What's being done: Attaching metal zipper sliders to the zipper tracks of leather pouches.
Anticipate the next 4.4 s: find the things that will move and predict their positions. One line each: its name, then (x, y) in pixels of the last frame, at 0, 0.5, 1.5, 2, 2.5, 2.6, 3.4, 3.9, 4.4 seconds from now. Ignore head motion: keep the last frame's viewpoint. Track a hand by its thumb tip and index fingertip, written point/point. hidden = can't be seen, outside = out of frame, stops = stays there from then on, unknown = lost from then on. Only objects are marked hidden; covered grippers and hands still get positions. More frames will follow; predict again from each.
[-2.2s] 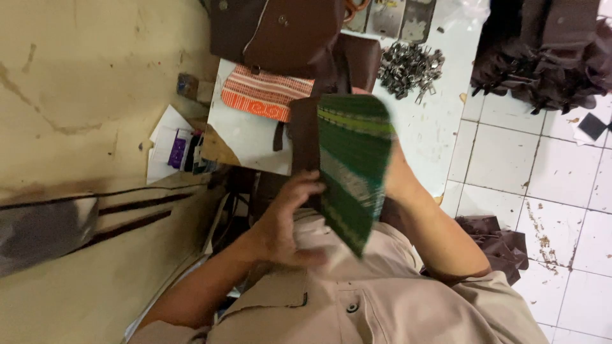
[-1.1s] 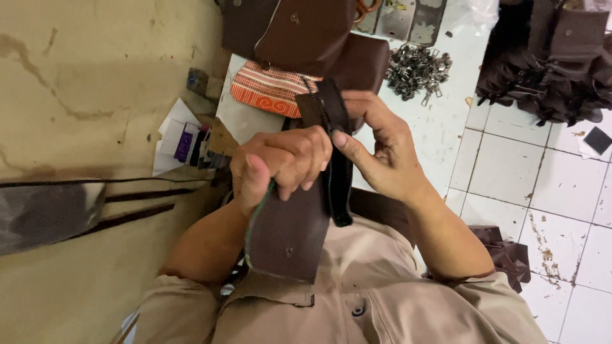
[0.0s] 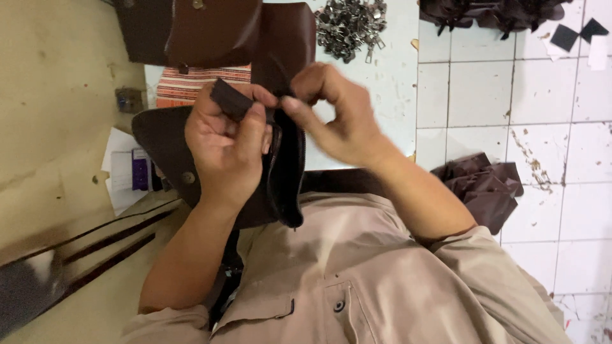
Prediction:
brown leather pouch with green woven flap: (253, 172) (275, 157) (272, 165) (267, 166) (268, 167) (265, 167) (265, 171) (260, 173) (272, 166)
metal zipper slider: hidden (369, 47) (357, 59) (345, 72) (293, 21) (290, 20) (288, 32) (281, 49) (288, 64)
left hand: (260, 102)/(263, 105) (291, 87)/(265, 62) (284, 43)/(284, 35) (292, 42)/(290, 25) (293, 44)/(298, 27) (293, 45)/(298, 29) (294, 49)/(295, 26) (271, 55)/(277, 47) (272, 63)/(279, 57)
right hand: (289, 103)/(303, 103) (379, 47)/(369, 36) (371, 71)/(385, 73) (353, 55)/(361, 52) (298, 19)/(301, 1) (296, 21)/(296, 3) (291, 28)/(291, 23) (290, 72)/(280, 47) (306, 59)/(303, 39)

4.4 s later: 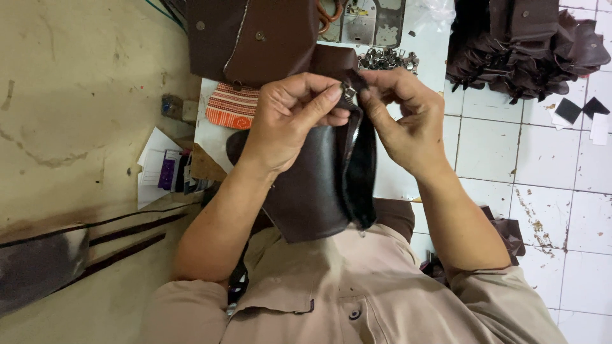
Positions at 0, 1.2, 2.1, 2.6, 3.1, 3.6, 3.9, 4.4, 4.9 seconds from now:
brown leather pouch with green woven flap: (316, 177) (356, 171) (356, 180) (362, 187) (357, 191) (328, 179) (323, 181) (320, 183) (316, 183)
metal zipper slider: (349, 94) (343, 89) (356, 109) (361, 112) (356, 107) (358, 115) (356, 116) (355, 118) (351, 120)
left hand: (338, 91)/(341, 87) (335, 89)/(336, 87) (331, 106)/(335, 101) (329, 109)/(332, 109) (325, 109)/(327, 105) (349, 112)/(351, 107) (346, 114)/(349, 109) (344, 117)/(349, 112) (334, 108)/(343, 114)
right hand: (360, 92)/(361, 76) (378, 96)/(383, 95) (393, 111)/(384, 108) (409, 122)/(392, 113) (380, 126)/(394, 107) (379, 118)/(375, 112) (378, 117)/(370, 115) (369, 126)/(366, 113) (365, 127)/(363, 116)

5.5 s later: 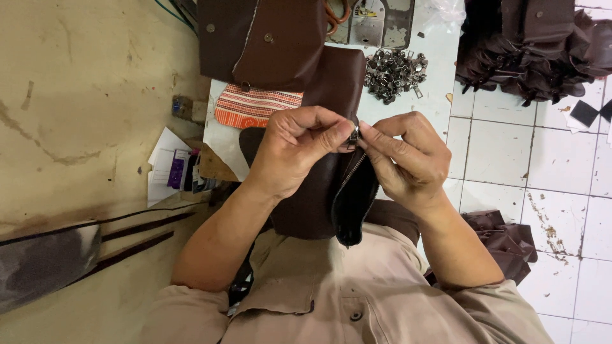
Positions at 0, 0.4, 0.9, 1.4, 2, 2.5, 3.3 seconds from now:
metal zipper slider: (353, 136) (352, 138) (355, 134) (357, 127) (357, 125) (360, 113) (362, 85)
left hand: (350, 125)/(352, 127) (351, 128)/(353, 129) (347, 124)/(353, 128) (359, 135)/(356, 136) (343, 120)/(353, 128) (355, 100)/(356, 116) (352, 78)/(345, 100)
right hand: (361, 134)/(358, 126) (360, 135)/(357, 128) (358, 137)/(363, 125) (356, 133)/(361, 129) (358, 134)/(354, 138) (352, 123)/(364, 106) (376, 95)/(366, 86)

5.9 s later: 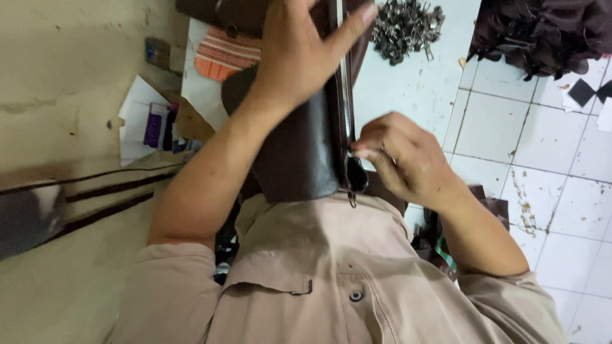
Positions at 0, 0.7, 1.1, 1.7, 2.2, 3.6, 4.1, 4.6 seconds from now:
brown leather pouch with green woven flap: (304, 134) (299, 138) (308, 100) (303, 66) (304, 69) (299, 84) (298, 75) (305, 72)
metal zipper slider: (352, 152) (347, 168) (349, 103) (345, 102) (342, 108) (336, 137) (331, 146) (338, 143)
left hand: (372, 19)/(333, 6) (343, 11)/(325, 23) unknown
right hand: (366, 151)/(359, 149) (364, 172)/(351, 164) (366, 102)/(363, 109) (353, 93)/(353, 97) (350, 99)/(351, 105) (342, 126)/(342, 132) (336, 138)/(341, 141) (347, 133)/(348, 139)

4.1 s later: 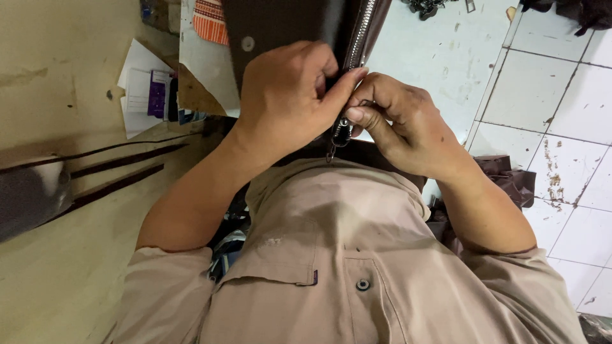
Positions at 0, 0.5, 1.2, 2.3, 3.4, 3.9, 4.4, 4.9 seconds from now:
brown leather pouch with green woven flap: (306, 33) (315, 30) (310, 48) (314, 38) (306, 71) (321, 126) (344, 93) (330, 138)
metal zipper slider: (345, 121) (353, 118) (342, 119) (340, 131) outside outside outside (488, 1)
left hand: (357, 74)/(324, 85) (358, 73)/(331, 83) (339, 127)/(328, 126) (354, 70)/(329, 82) (350, 165)/(322, 167) (411, 52)/(386, 41) (369, 148)/(341, 129) (420, 47)/(415, 30)
right hand: (352, 112)/(356, 116) (364, 106)/(366, 113) (351, 111)/(350, 118) (349, 119)/(352, 128) outside outside outside (500, 24)/(511, 1)

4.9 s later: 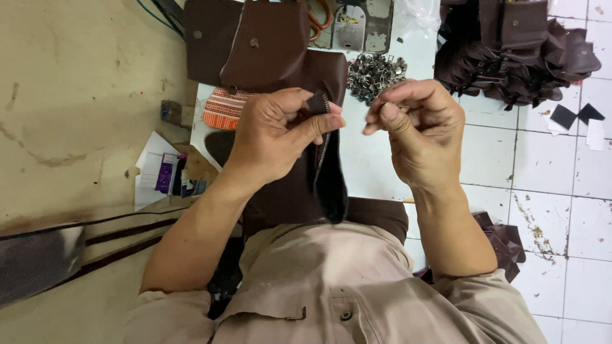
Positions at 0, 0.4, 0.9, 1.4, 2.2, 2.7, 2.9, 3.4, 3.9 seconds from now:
brown leather pouch with green woven flap: (298, 182) (309, 181) (320, 181) (322, 181) (322, 181) (325, 182) (321, 184) (332, 186) (342, 189)
metal zipper slider: (373, 100) (374, 109) (390, 89) (392, 97) (389, 106) (390, 110) (387, 115) (389, 145) (387, 147)
left hand: (343, 124)/(340, 116) (358, 116)/(364, 101) (382, 115)/(388, 104) (388, 114)/(390, 104) (384, 116)/(390, 109) (385, 117)/(390, 118) (378, 120)/(384, 117) (378, 142)/(386, 137) (380, 146)/(386, 147)
right hand: (385, 110)/(389, 99) (380, 115)/(387, 105) (396, 97)/(403, 84) (396, 98)/(396, 90) (396, 113)/(392, 95) (399, 114)/(391, 100) (407, 105)/(393, 82) (397, 137)/(390, 142) (413, 147)/(394, 133)

